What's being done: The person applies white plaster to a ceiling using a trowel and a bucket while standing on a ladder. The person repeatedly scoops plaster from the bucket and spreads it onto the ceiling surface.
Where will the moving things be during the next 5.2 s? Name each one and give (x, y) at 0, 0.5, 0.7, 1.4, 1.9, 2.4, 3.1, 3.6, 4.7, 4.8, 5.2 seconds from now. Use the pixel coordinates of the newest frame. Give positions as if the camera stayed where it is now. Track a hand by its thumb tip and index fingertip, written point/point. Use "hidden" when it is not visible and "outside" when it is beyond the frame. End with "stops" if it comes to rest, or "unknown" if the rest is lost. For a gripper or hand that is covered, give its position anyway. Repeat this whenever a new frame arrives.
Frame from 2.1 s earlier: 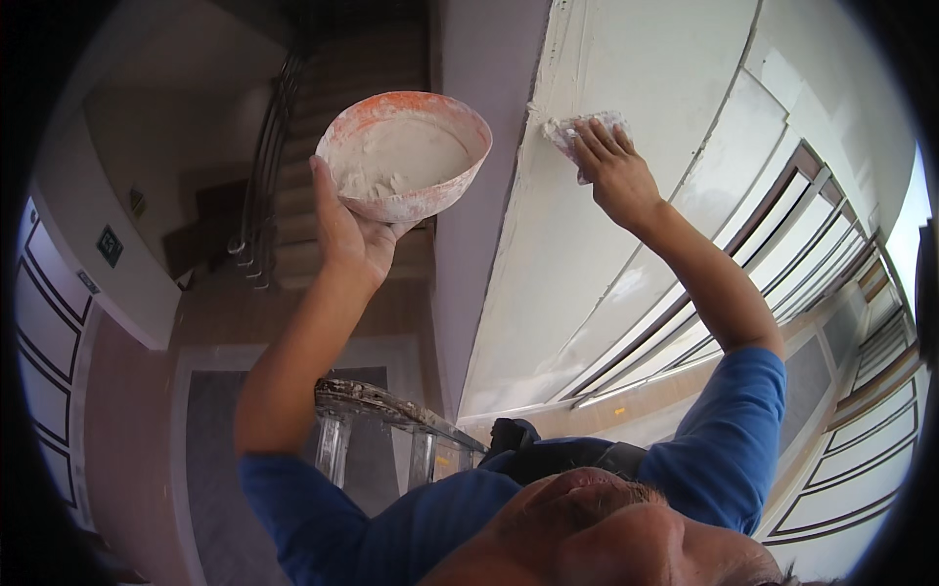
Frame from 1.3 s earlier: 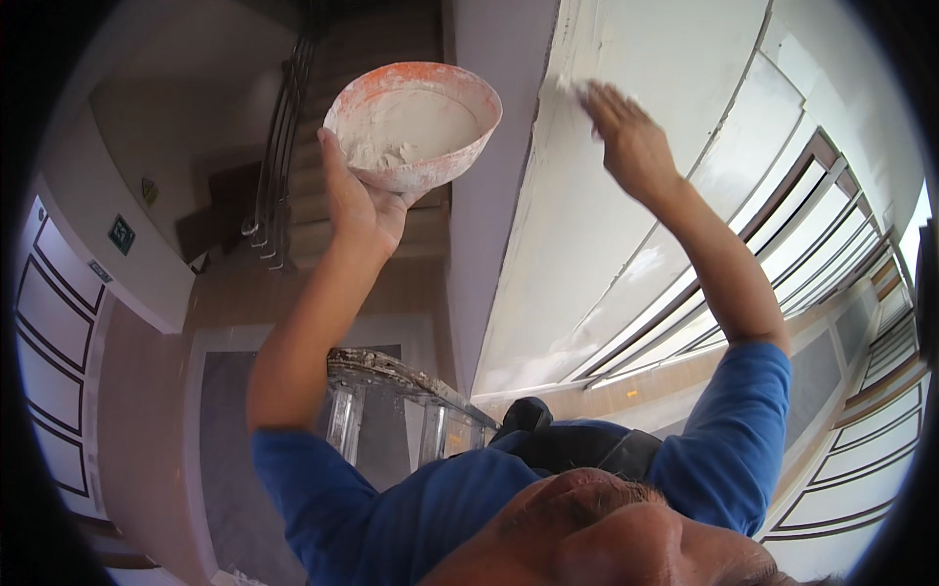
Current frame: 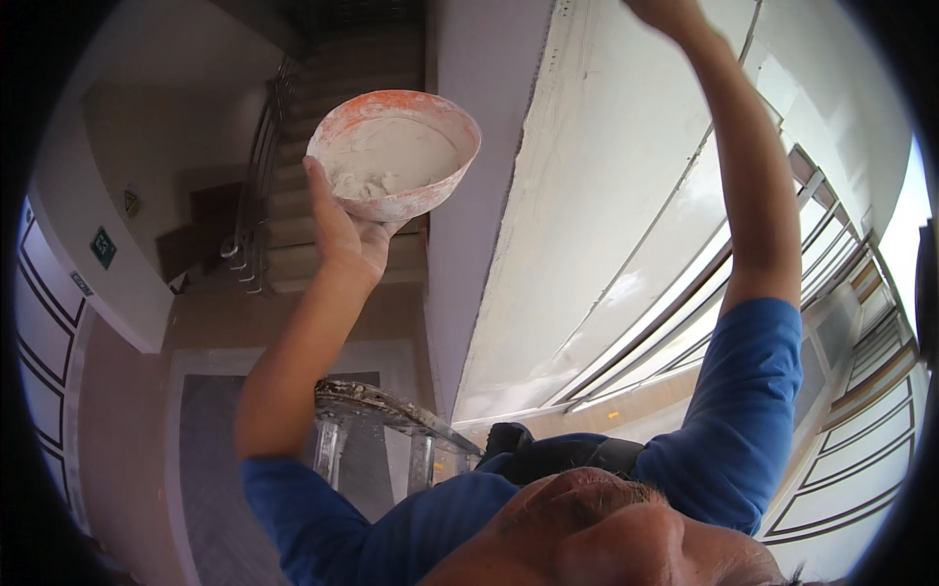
orange plaster bowl: (393, 154) (395, 155) (394, 149) (344, 168) (351, 282) (357, 284) (385, 309) (369, 295) (357, 295) (359, 289) (360, 285)
plaster-covered flat trowel: hidden hidden hidden outside hidden hidden (677, 58) outside (557, 166) (591, 97) (575, 72)
left hand: (304, 159)/(343, 156) (306, 157)/(350, 152) (304, 159)/(350, 149) (232, 202)/(294, 185) (244, 274)/(279, 269) (245, 283)/(280, 275) (284, 312)/(325, 306) (308, 314)/(322, 315) (311, 310)/(310, 314) (307, 306)/(311, 307) (308, 305)/(317, 311)
right hand: outside outside outside outside outside outside (677, 38)/(684, 52) outside (575, 159)/(557, 154) (606, 101)/(600, 97) outside

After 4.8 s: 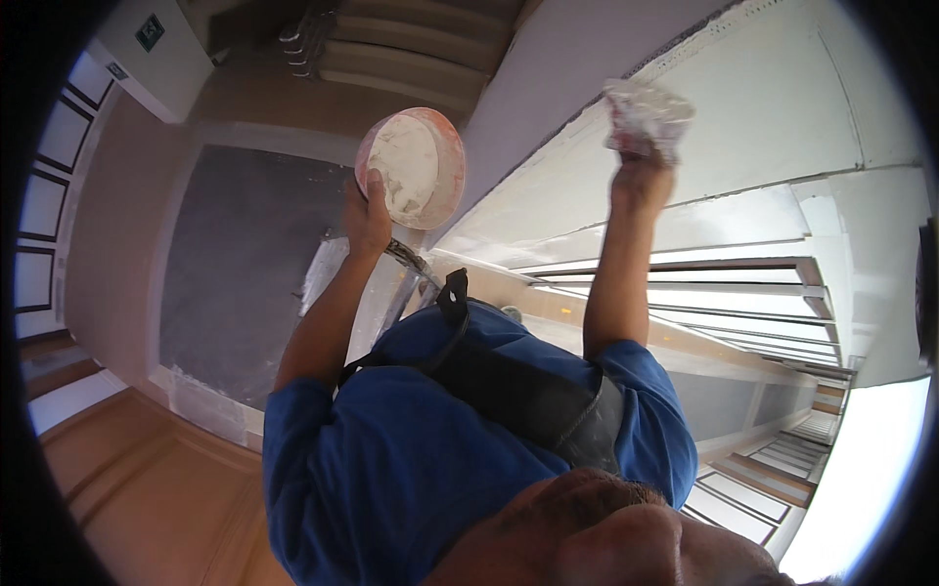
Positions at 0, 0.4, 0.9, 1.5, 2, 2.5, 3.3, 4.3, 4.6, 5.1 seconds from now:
orange plaster bowl: (411, 168) (413, 166) (330, 170) (264, 206) (331, 158) (446, 139) (491, 174) (497, 161) (484, 144) (432, 148)
plaster-covered flat trowel: (647, 120) (653, 91) (658, 58) (600, 112) (555, 157) (585, 146) (509, 160) (503, 178) (544, 135) (854, 60)
left hand: (373, 174)/(371, 165) (373, 173)/(374, 168) (275, 218)/(287, 195) (224, 266)/(224, 239) (279, 192)/(297, 173) (372, 142)/(396, 134) (432, 160)/(452, 153) (458, 110)/(462, 131) (438, 96)/(463, 110) (372, 119)/(397, 130)
right hand: (652, 134)/(657, 121) outside (601, 69)/(602, 65) (485, 169)/(486, 168) (571, 165)/(564, 151) (597, 159)/(599, 141) (512, 184)/(510, 150) (513, 171)/(497, 165) (565, 129)/(544, 116) (845, 79)/(850, 67)

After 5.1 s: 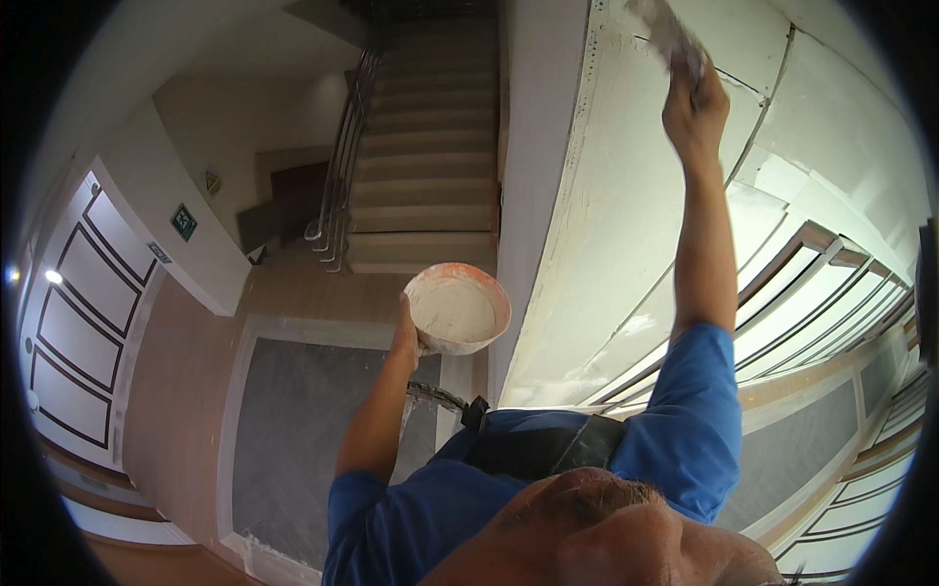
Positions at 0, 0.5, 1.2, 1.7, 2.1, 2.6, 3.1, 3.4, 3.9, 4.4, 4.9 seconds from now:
orange plaster bowl: (455, 308) (466, 332) (451, 328) (448, 326) (447, 326) (445, 325) (446, 326) (444, 324) (441, 325) stops
plaster-covered flat trowel: (668, 32) (662, 22) (655, 9) (638, 0) outside outside (627, 14) (666, 65) (685, 111) (662, 79) (725, 126)
left hand: (400, 295)/(424, 300) (411, 313)/(435, 318) (395, 317)/(422, 319) (394, 319)/(419, 317) (394, 318)/(421, 318) (392, 322)/(419, 317) (392, 325)/(418, 321) (391, 323)/(415, 318) stops
right hand: (673, 58)/(672, 41) outside (679, 42)/(658, 9) (666, 17)/outside outside (669, 7)/outside (667, 25)/(627, 5) (693, 90)/(665, 63) (689, 140)/(689, 112) (679, 108)/(669, 79) (720, 149)/(725, 129)

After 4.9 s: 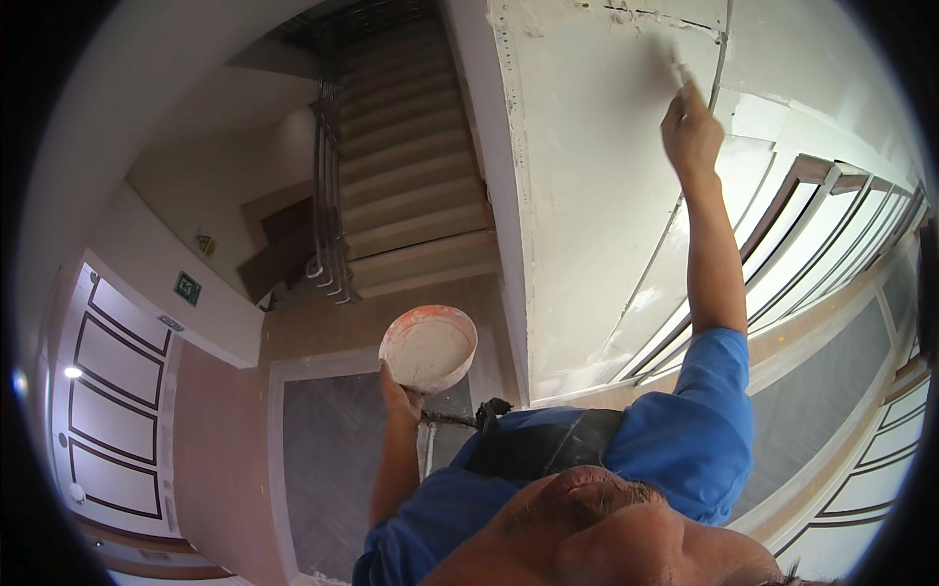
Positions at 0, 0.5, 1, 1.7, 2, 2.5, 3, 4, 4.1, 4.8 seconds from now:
plaster-covered flat trowel: (679, 73) (572, 42) (671, 84) (710, 38) (669, 75) (734, 40) (733, 66) (691, 39) (680, 39) (572, 25)
left hand: (380, 362)/(403, 349) (375, 363)/(399, 347) (376, 363)/(400, 347) (372, 365)/(395, 350) (372, 367)/(394, 353) (370, 369)/(390, 349) (371, 366)/(390, 349) (369, 383)/(380, 363) (370, 382)/(381, 362) (373, 366)/(396, 353)
right hand: (679, 101)/(680, 77) (591, 68)/(579, 34) (687, 111)/(673, 83) (706, 61)/(704, 37) (673, 103)/(659, 73) (731, 51)/(732, 39) (742, 78)/(739, 65) (702, 58)/(688, 22) (695, 59)/(681, 25) (594, 49)/(584, 26)

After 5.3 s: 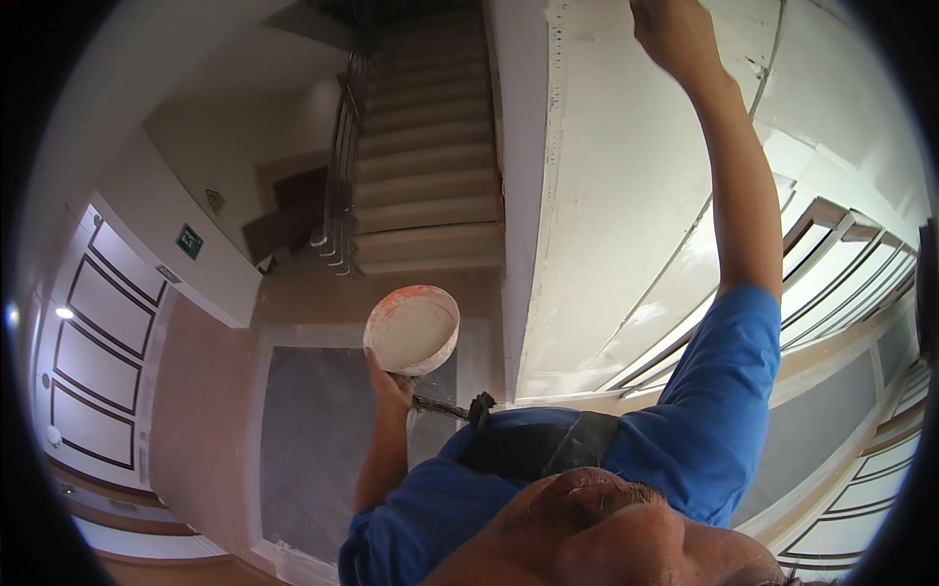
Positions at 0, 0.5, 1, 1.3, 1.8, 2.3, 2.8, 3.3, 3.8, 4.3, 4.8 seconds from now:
plaster-covered flat trowel: (609, 35) (597, 38) (684, 43) (714, 121) (598, 28) outside outside outside outside outside outside
right hand: outside (633, 52)/(593, 31) (702, 72)/(685, 40) (715, 131)/(711, 102) (625, 50)/(619, 21) (670, 5)/outside outside (625, 18)/outside outside (650, 16)/outside (655, 16)/outside

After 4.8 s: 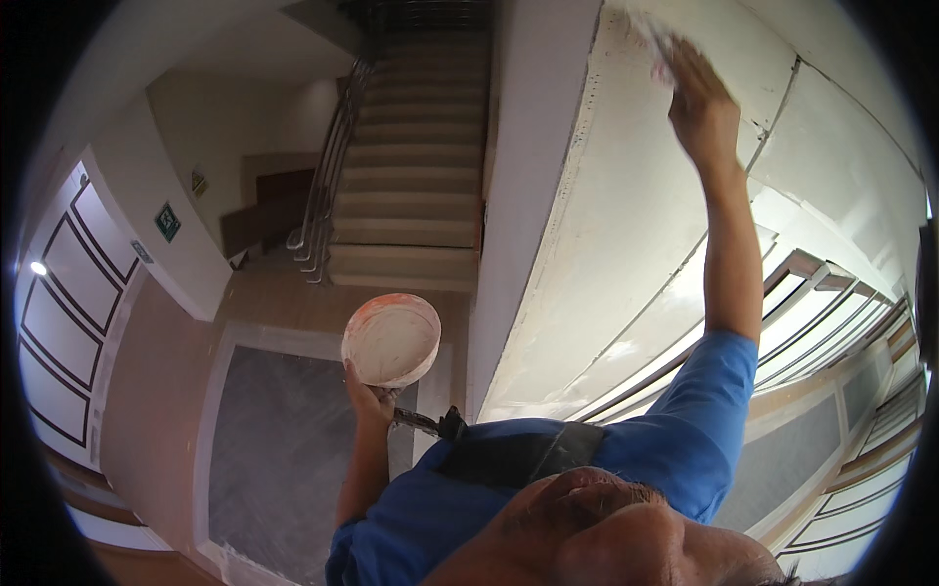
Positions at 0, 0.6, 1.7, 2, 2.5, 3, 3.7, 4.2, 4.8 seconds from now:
orange plaster bowl: (390, 340) (390, 342) (391, 338) (390, 339) (402, 317) (420, 312) (419, 319) (409, 340) (405, 344)
plaster-covered flat trowel: (659, 48) (618, 54) (580, 44) (553, 184) (476, 279) (441, 324) (495, 265) (798, 138) (798, 145)
left hand: (346, 363)/(363, 348) (341, 364)/(363, 349) (345, 363)/(366, 348) (347, 362)/(366, 345) (355, 344)/(372, 327) (394, 330)/(385, 320) (372, 339)/(387, 323) (352, 339)/(373, 331) (349, 344)/(370, 334)
right hand: (685, 77)/(664, 41) (656, 85)/(625, 54) (537, 84)/(532, 72) (529, 229)/(521, 214) (487, 284)/(484, 270) (451, 338)/(451, 326) (523, 270)/(509, 251) (796, 137)/(798, 135) (798, 152)/(799, 135)

